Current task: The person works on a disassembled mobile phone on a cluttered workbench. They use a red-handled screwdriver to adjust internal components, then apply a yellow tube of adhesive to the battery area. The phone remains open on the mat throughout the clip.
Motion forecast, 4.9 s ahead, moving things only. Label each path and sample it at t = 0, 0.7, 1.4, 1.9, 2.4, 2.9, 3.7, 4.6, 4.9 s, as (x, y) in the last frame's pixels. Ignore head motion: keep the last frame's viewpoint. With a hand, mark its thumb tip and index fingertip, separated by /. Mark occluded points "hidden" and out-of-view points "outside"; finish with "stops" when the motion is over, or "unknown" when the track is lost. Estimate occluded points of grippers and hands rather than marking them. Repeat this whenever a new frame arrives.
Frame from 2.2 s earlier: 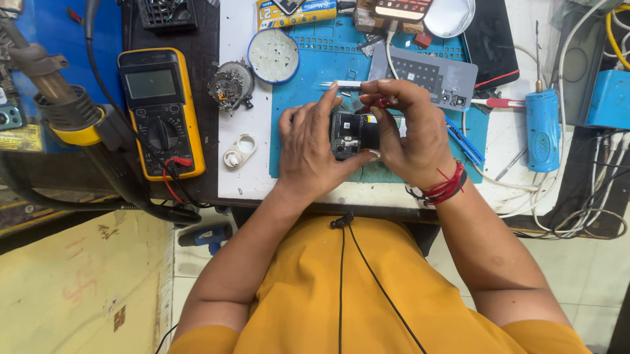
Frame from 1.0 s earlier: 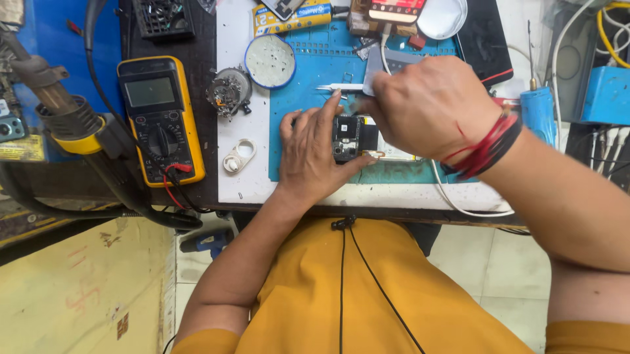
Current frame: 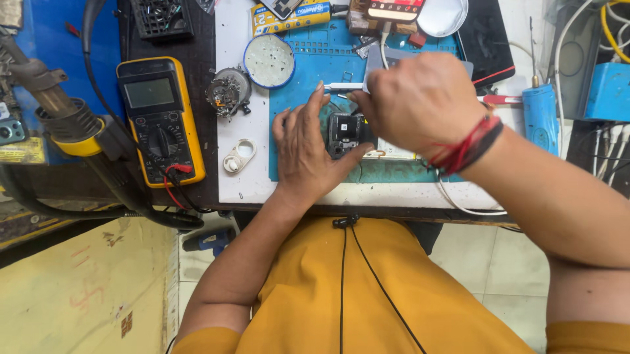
red precision screwdriver: (358, 111) (349, 30) (394, 113) (398, 118) (397, 120) (390, 122) (351, 135) hidden hidden
opened mobile phone: (368, 139) (371, 135) (371, 139) (372, 140) (372, 140) (372, 140) (342, 148) (335, 144) (336, 144)
left hand: (369, 152)/(317, 86) (368, 145)/(328, 85) (345, 136)/(337, 123) (350, 139)/(348, 129) (352, 142)/(349, 130) (354, 142)/(350, 126) (366, 164)/(313, 89) stops
right hand: (355, 100)/(385, 99) (340, 35)/(351, 18) (395, 116)/(413, 93) (400, 123)/(418, 99) (395, 123)/(413, 96) (386, 129)/(400, 97) (349, 141)/(340, 121) (341, 139)/(357, 133) (351, 137)/(356, 127)

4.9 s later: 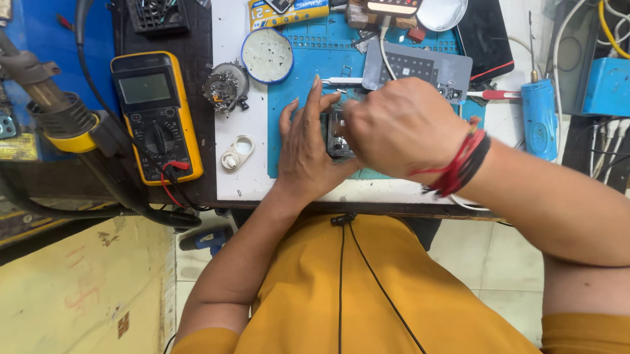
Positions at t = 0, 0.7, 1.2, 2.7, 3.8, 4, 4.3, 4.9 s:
red precision screwdriver: hidden hidden (466, 101) (414, 84) (457, 137) (448, 138) (489, 132) (478, 132)
opened mobile phone: (338, 138) (336, 146) (380, 131) (377, 133) (387, 131) (387, 131) (389, 129) (356, 139)
round blue-rimmed lid: (267, 55) (267, 55) (267, 55) (267, 55) (250, 44) (275, 57) stops
left hand: (370, 161)/(313, 81) (369, 158)/(312, 80) (353, 160)/(336, 114) (355, 162)/(340, 116) (270, 55)/outside (293, 75)/(266, 1) (368, 146)/(357, 87) (340, 167)/(338, 115)
right hand: (353, 132)/(358, 121) (352, 134)/(349, 124) (478, 90)/(465, 90) (406, 83)/(398, 74) (438, 135)/(442, 123) (429, 137)/(441, 126) (498, 124)/(487, 118) (457, 127)/(463, 122)

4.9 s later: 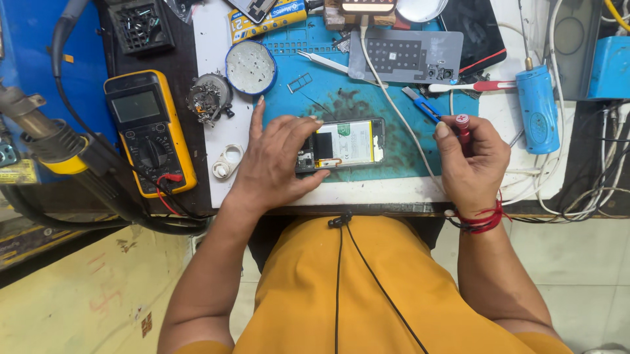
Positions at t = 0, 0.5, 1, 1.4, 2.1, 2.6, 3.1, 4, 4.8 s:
red precision screwdriver: (463, 131) (438, 141) (424, 139) (340, 142) (360, 142) (428, 146) (467, 139) (332, 154) (333, 147)
opened mobile phone: (336, 146) (336, 145) (341, 143) (318, 144) (324, 144) (343, 145) (344, 144) (338, 141) (310, 143)
left hand: (325, 174)/(316, 123) (335, 176)/(330, 117) (387, 211)/(388, 148) (397, 220)/(386, 162) (401, 220)/(388, 154) (399, 217)/(388, 145) (391, 215)/(390, 150) (325, 176)/(263, 99) (325, 179)/(265, 99)
right hand: (441, 127)/(447, 122) (423, 133)/(427, 131) (404, 133)/(403, 118) (319, 144)/(316, 132) (341, 139)/(338, 127) (407, 134)/(413, 128) (439, 129)/(438, 126) (309, 149)/(310, 138) (310, 143)/(310, 134)

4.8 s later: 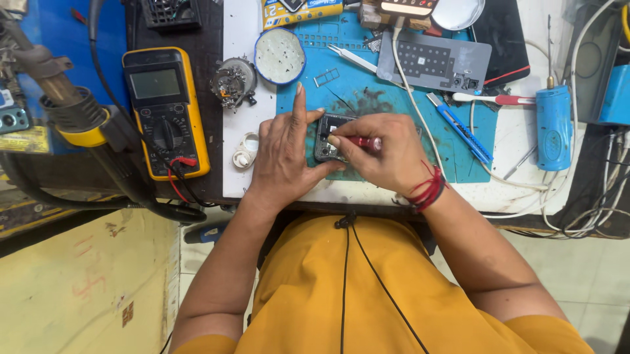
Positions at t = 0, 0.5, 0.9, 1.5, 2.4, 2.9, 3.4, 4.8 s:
red precision screwdriver: (360, 143) (361, 130) (371, 134) (368, 136) (366, 132) (365, 153) stops
opened mobile phone: (337, 136) (339, 141) (339, 142) (339, 140) (339, 141) (368, 135) stops
left hand: (343, 175)/(297, 87) (343, 173)/(299, 88) (346, 174)/(302, 90) (347, 174)/(304, 89) (345, 173)/(304, 89) (349, 169)/(305, 88) (346, 167)/(306, 90) (347, 165)/(311, 91)
right hand: (337, 136)/(338, 127) (336, 129)/(338, 121) (344, 126)/(348, 122) (341, 132)/(344, 127) (342, 133)/(343, 124) (340, 146)/(340, 137) (338, 158)/(337, 149) (342, 159)/(339, 152)

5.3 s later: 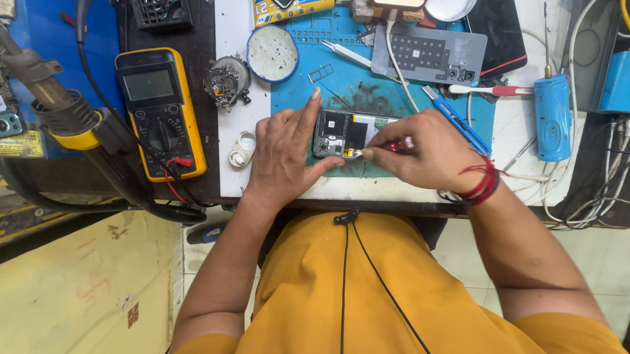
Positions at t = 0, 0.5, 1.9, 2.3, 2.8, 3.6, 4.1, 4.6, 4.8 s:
red precision screwdriver: (394, 147) (444, 152) (498, 114) stops
opened mobile phone: (363, 137) (367, 139) (374, 130) (376, 128) (367, 129) stops
blue electric tool with metal rod: (552, 118) (552, 118) (549, 108) (582, 133) (424, 200) (424, 192) (426, 191) (431, 195) (434, 196)
left hand: (343, 170)/(314, 93) (344, 167)/(320, 90) (342, 149)/(331, 86) (348, 155)/(326, 100) (355, 189)/(352, 157) (360, 200)/(352, 156) stops
right hand: (371, 157)/(373, 152) (418, 163)/(422, 158) (530, 129)/(569, 104) (548, 152)/(580, 132) (403, 206)/(422, 180) (406, 199)/(418, 174) (409, 198)/(421, 173) (414, 201)/(426, 176) (418, 204)/(429, 178)

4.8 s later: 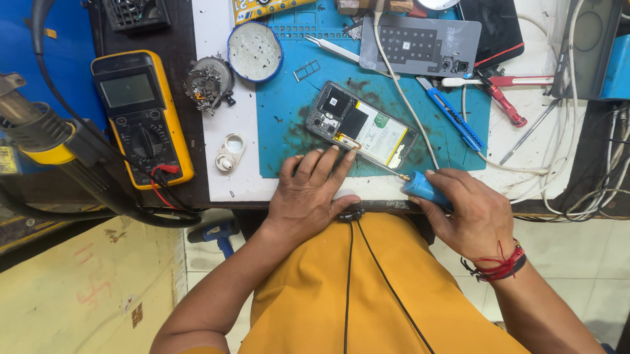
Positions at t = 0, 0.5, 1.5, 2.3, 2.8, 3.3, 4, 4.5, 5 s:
blue electric tool with metal rod: (434, 193) (441, 196) (405, 183) (392, 171) (392, 172) (404, 147) (405, 143) (422, 147) (458, 165)
left hand: (357, 198)/(350, 154) (357, 197)/(353, 157) (349, 187)/(327, 145) (349, 188)/(330, 145) (349, 187)/(331, 148) (348, 188)/(334, 145) stops
right hand: (417, 201)/(429, 174) (425, 202)/(436, 178) (395, 192)/(400, 164) (383, 180)/(385, 155) (382, 182)/(384, 155) (391, 158)/(400, 130) (390, 153)/(400, 124) (406, 154)/(418, 127) (440, 167)/(460, 147)

